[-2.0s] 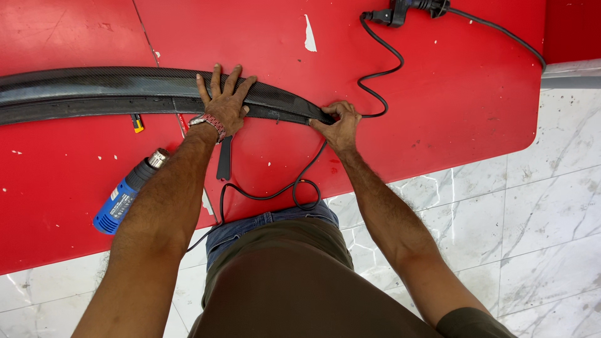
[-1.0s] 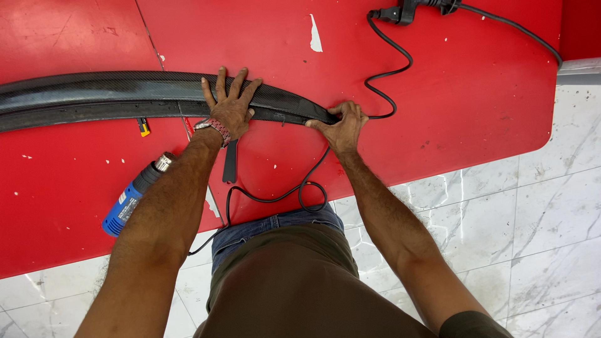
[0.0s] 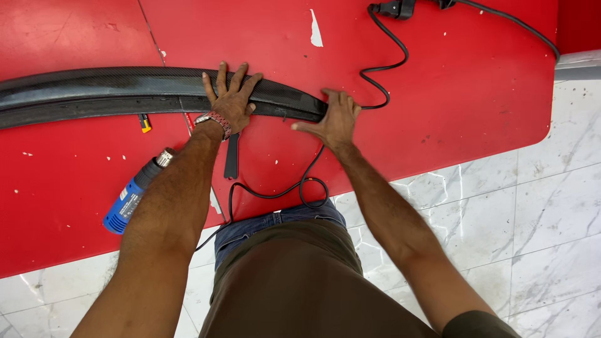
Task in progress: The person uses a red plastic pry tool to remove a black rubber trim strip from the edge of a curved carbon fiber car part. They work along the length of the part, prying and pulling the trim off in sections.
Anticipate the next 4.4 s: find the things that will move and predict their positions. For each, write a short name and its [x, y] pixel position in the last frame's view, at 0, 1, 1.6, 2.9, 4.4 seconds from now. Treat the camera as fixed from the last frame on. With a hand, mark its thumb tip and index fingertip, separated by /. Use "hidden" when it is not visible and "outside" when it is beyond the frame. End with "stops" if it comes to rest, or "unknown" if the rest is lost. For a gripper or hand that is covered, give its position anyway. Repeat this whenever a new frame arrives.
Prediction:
right hand: [292, 128]/[324, 91] [310, 139]/[305, 136] [305, 147]/[300, 134] [299, 143]/[304, 135] [305, 118]/[323, 103]

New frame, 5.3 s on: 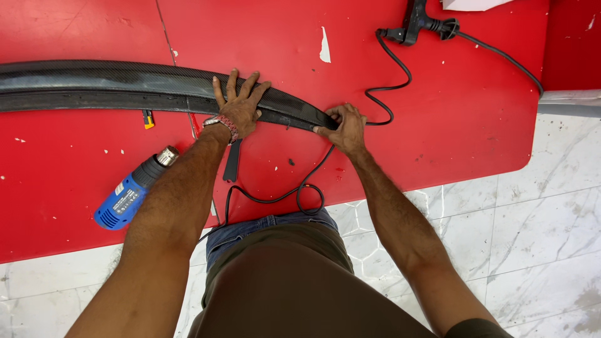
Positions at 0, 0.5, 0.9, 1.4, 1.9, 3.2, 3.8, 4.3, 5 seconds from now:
right hand: [315, 130]/[327, 115] [313, 128]/[327, 115] [310, 127]/[328, 114] [307, 126]/[330, 113] [281, 129]/[313, 103] [316, 126]/[320, 106] stops

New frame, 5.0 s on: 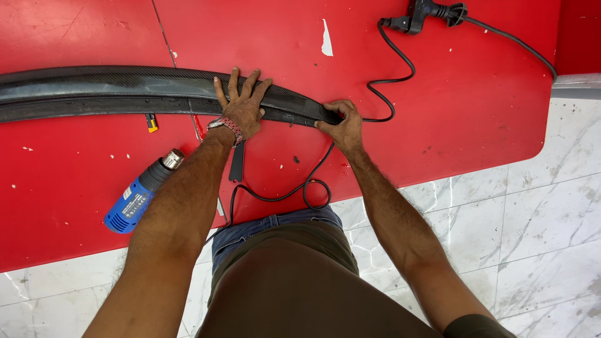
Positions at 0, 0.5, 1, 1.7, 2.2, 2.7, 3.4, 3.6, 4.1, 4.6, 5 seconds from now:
right hand: [317, 122]/[323, 104] [316, 121]/[324, 105] [313, 122]/[326, 105] [310, 123]/[323, 101] [306, 123]/[324, 104] [296, 121]/[326, 104] [327, 120]/[320, 126] [310, 135]/[306, 152] [296, 154]/[293, 151] [319, 134]/[318, 128] [340, 158]/[347, 135]

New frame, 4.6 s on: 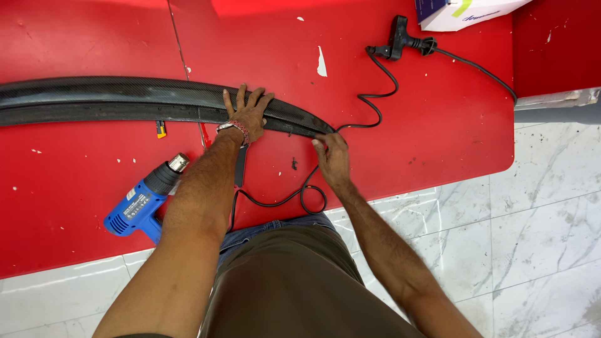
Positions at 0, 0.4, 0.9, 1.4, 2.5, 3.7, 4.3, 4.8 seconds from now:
left hand: [262, 122]/[271, 95] [262, 128]/[273, 102] [263, 142]/[267, 112] [262, 140]/[266, 111] [262, 144]/[267, 111] [275, 147]/[280, 123] stops
right hand: [316, 138]/[315, 134] [335, 164]/[340, 143] [283, 146]/[300, 115] [303, 136]/[301, 117] [298, 136]/[300, 116] [316, 156]/[310, 156] [314, 166]/[308, 168] [317, 159]/[313, 165]

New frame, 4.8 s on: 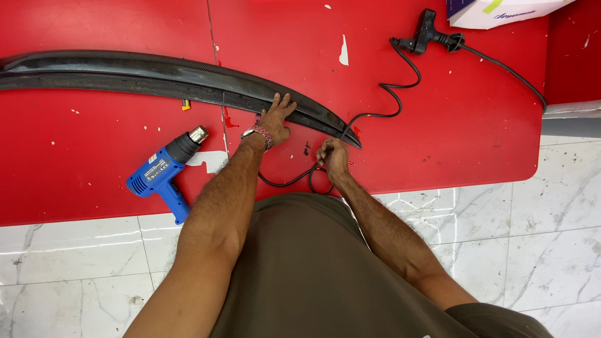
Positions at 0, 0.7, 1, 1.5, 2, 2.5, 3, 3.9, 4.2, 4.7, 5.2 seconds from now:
right hand: [328, 143]/[323, 148] [311, 150]/[309, 146] [316, 148]/[307, 145] [311, 148]/[307, 147] [319, 144]/[315, 152] [306, 149]/[307, 150] [309, 147]/[302, 135] [312, 141]/[303, 136] [304, 147]/[305, 136] [299, 151]/[297, 140] [299, 148]/[298, 141]

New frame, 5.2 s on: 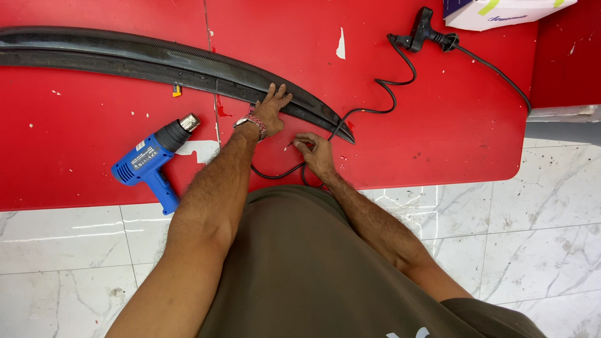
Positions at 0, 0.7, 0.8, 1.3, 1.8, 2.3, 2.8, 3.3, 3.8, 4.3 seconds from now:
left hand: [278, 122]/[292, 97] [277, 122]/[292, 95] [277, 122]/[291, 96] [278, 122]/[292, 96] [279, 122]/[292, 96] [279, 122]/[292, 95] [280, 121]/[292, 95] [279, 121]/[293, 94] [256, 136]/[245, 122] [258, 117]/[256, 110]
right hand: [295, 141]/[294, 134] [314, 125]/[322, 97] [313, 124]/[322, 98] [320, 117]/[324, 97] [311, 116]/[323, 97] [307, 114]/[323, 97] [298, 109]/[323, 98] [302, 112]/[320, 94] [305, 113]/[315, 93] [346, 138]/[355, 114]

